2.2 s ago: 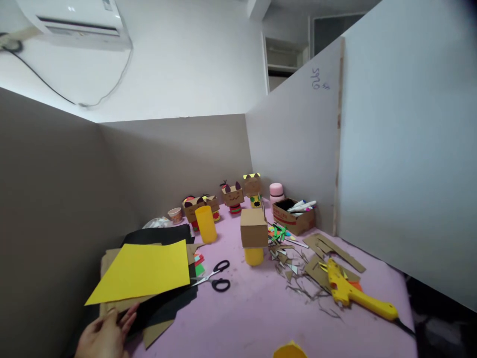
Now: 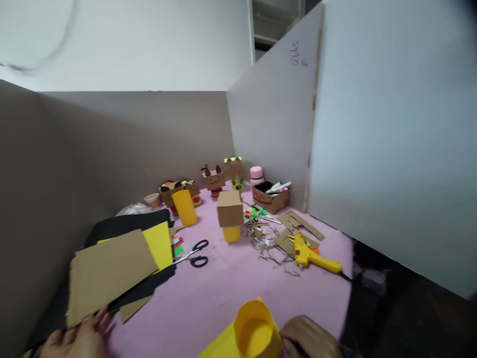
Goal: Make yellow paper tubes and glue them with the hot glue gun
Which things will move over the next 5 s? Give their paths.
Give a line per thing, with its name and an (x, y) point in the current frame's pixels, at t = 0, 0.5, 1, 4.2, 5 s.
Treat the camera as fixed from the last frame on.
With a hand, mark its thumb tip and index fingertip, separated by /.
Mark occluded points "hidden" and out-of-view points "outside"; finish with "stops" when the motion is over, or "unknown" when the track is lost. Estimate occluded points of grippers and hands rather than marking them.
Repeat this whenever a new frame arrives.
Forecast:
short yellow paper tube: (256, 332) (256, 332) (256, 332) hidden (191, 317)
yellow hot glue gun: (309, 256) (309, 256) (309, 256) (307, 251) (323, 252)

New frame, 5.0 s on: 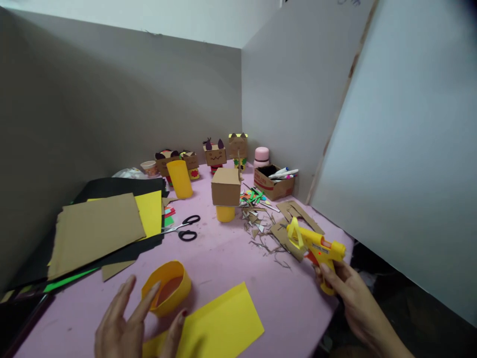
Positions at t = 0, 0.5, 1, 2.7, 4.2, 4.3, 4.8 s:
yellow hot glue gun: (320, 249) (311, 282) (352, 261) (234, 306) stops
small yellow paper scrap: (294, 233) (259, 265) (274, 231) stops
right hand: (320, 263)/(316, 263) (307, 302)/(301, 278) (345, 276)/(340, 276) (254, 324)/(261, 331) (253, 327)/(247, 317) stops

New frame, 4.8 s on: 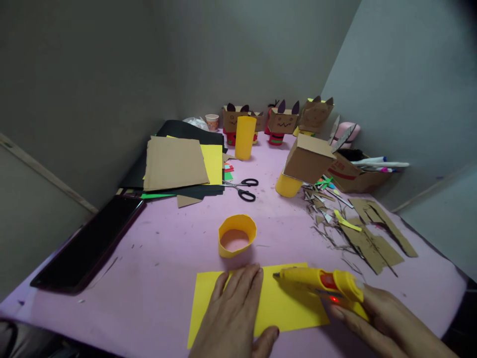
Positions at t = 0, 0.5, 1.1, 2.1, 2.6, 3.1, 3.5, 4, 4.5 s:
yellow hot glue gun: (326, 281) (326, 281) (337, 280) (373, 294) (373, 294) (374, 294) (373, 298) (370, 298) (360, 289)
left hand: (266, 329)/(263, 276) (265, 328)/(263, 275) (266, 328)/(262, 275) (265, 320)/(264, 274) (265, 322)/(269, 279) (265, 320)/(270, 279) (264, 319)/(269, 278) (263, 319)/(278, 285) (269, 325)/(288, 309)
right hand: (333, 310)/(322, 296) (332, 308)/(319, 292) (342, 307)/(331, 294) (387, 329)/(363, 304) unknown

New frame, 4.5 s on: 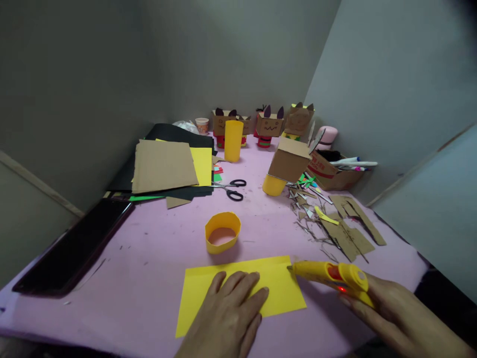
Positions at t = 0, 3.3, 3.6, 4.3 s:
yellow hot glue gun: (332, 274) hidden (307, 295) (298, 275)
left hand: (253, 314)/(271, 298) (249, 318)/(255, 275) stops

